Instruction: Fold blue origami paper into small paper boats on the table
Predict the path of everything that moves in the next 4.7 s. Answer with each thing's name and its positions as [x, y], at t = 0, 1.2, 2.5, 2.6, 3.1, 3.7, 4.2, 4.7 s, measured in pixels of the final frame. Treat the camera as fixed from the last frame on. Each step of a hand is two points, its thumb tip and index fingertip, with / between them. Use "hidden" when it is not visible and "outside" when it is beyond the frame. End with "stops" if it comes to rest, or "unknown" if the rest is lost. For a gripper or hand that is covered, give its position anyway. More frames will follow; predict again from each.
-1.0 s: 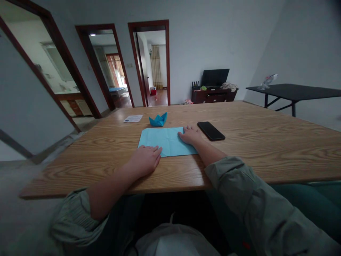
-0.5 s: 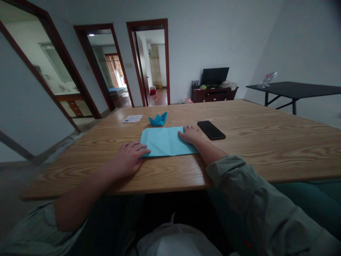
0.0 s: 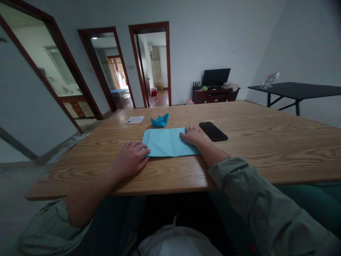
left hand: [148, 158]/[151, 153] [145, 158]/[139, 162] [160, 136]/[156, 131] [161, 136]/[157, 131] [162, 136]/[157, 130] [168, 138]/[164, 134] [161, 132]/[155, 128] [159, 127]/[156, 119]
right hand: [180, 133]/[185, 128] [181, 133]/[186, 129] [182, 133]/[186, 129] [182, 133]/[186, 129] [164, 141]/[165, 135] [176, 135]/[182, 129] stops

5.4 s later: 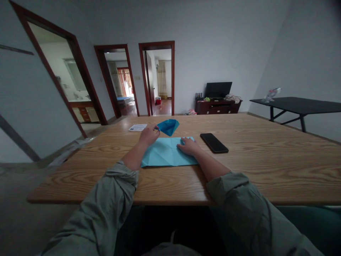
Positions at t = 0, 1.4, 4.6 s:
blue origami paper boat: [168, 127] [174, 135] [167, 139]
left hand: [159, 132]/[159, 130] [168, 133]/[164, 123] [171, 140]/[169, 140]
right hand: [178, 145]/[182, 138] [178, 134]/[177, 132] unknown

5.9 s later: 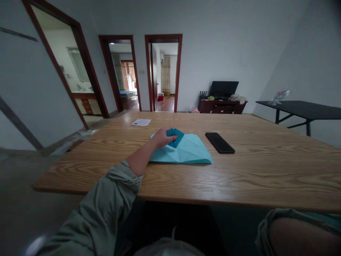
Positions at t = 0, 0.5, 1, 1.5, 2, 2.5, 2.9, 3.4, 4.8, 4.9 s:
blue origami paper boat: [175, 137] [175, 135] [179, 130] [175, 133] [178, 134] [180, 131] [181, 130] [178, 134] [176, 131] [176, 130]
left hand: [178, 137]/[175, 137] [180, 135]/[177, 134] [175, 130]/[173, 122] [175, 138]/[176, 132] [176, 136]/[175, 129] [174, 133]/[175, 126] [173, 131]/[175, 124] [179, 131]/[176, 125] [174, 129]/[173, 131] [173, 128]/[172, 128]

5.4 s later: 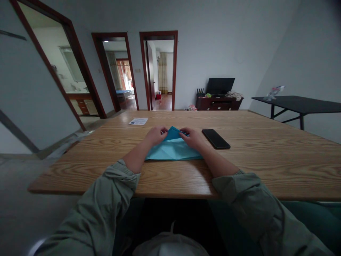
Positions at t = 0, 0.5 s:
right hand: [180, 134]/[178, 132] [178, 141]/[178, 139]

